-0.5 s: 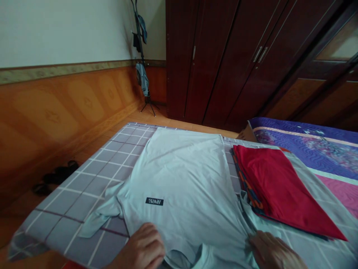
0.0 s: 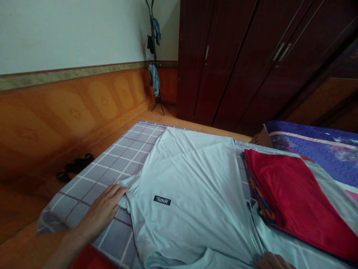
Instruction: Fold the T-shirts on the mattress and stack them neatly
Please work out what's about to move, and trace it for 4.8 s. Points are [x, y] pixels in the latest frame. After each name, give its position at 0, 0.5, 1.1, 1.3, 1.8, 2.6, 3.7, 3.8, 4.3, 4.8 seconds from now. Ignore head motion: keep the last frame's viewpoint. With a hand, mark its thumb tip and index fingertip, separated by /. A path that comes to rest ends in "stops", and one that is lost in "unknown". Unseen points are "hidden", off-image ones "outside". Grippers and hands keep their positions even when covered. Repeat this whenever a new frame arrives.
light blue T-shirt: [193, 193] [192, 188] [189, 175] [192, 170] [190, 167] [190, 167] [187, 167] [188, 167] [191, 165] [189, 167]
left hand: [115, 204]/[129, 193] [137, 162]/[143, 160] [170, 131]/[168, 132] [167, 128]/[165, 128] [174, 131]/[173, 131] [168, 128]/[169, 128] [164, 132]/[164, 131] [163, 131]/[164, 130] stops

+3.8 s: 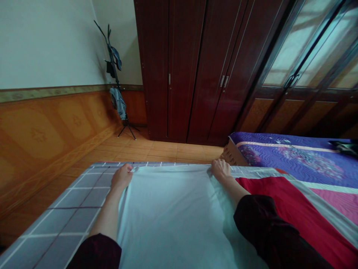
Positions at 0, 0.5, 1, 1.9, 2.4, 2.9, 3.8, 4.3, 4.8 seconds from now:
light blue T-shirt: [173, 224] [178, 219] [176, 225] [180, 265] [178, 261] [188, 246] [190, 259] outside outside
left hand: [131, 172]/[132, 169] [132, 168]/[133, 164] [131, 169]/[131, 167] [96, 241]/[98, 245] [145, 191]/[143, 179] [173, 183]/[167, 170] [219, 215]/[208, 190] outside/[169, 236] outside
right hand: [212, 166]/[215, 166] [219, 163]/[220, 166] [204, 176]/[211, 170] outside/[220, 243] outside/[223, 245] outside/[224, 245] outside/[223, 245] outside/[224, 245] outside/[222, 265]

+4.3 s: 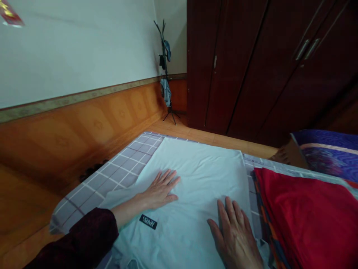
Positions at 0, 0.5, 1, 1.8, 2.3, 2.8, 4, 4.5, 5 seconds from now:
light blue T-shirt: [187, 205] [190, 203] [185, 204] [182, 204] [180, 205] [184, 207] [190, 192] stops
left hand: [177, 199]/[180, 180] [115, 200]/[112, 196] [109, 202]/[107, 193] [94, 202]/[95, 207] [101, 199]/[106, 194] [114, 246]/[120, 235] [134, 187]/[137, 185] [137, 183]/[138, 182] [140, 184]/[137, 186]
right hand: [211, 221]/[218, 203] [220, 226]/[213, 213] outside/[152, 244] outside outside/[95, 267] [151, 202]/[159, 195] [150, 183]/[151, 186] stops

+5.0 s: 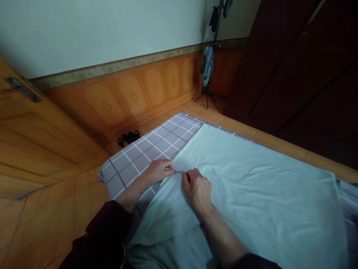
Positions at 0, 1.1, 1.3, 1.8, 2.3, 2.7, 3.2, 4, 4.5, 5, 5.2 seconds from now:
light blue T-shirt: [238, 203] [229, 215] [227, 216] [224, 230] [220, 225] [224, 229] [221, 216] [215, 212] [218, 214] [217, 212] [215, 211]
left hand: [174, 171]/[171, 172] [171, 183]/[175, 170] [171, 219]/[177, 187] [174, 230]/[188, 200] outside outside outside unknown
right hand: [186, 173]/[187, 178] [198, 243]/[184, 227] [197, 250]/[185, 232] outside outside unknown

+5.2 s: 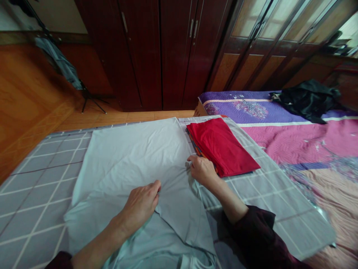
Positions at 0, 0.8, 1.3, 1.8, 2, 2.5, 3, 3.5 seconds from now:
light blue T-shirt: [137, 187] [139, 187] [139, 189] [139, 189] [141, 189] [142, 189] [149, 188] [148, 193]
left hand: [154, 194]/[159, 194] [161, 201]/[163, 203] [210, 242]/[207, 240] [222, 245]/[216, 247] [222, 261]/[218, 258] outside outside outside
right hand: [194, 165]/[188, 161] [189, 165]/[188, 165] [191, 165]/[192, 167] [197, 166]/[195, 169] [196, 168]/[193, 168] [179, 188]/[177, 169] outside outside

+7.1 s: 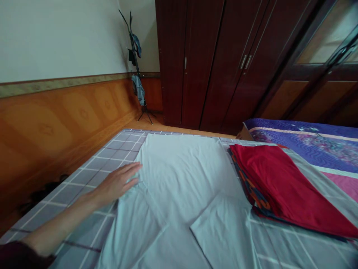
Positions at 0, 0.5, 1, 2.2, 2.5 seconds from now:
light blue T-shirt: [182, 198] [182, 198] [182, 196] [182, 175] [181, 175]
left hand: [136, 179]/[142, 167] outside [100, 257]/[120, 242] [159, 136]/[158, 135] [160, 137]/[159, 135]

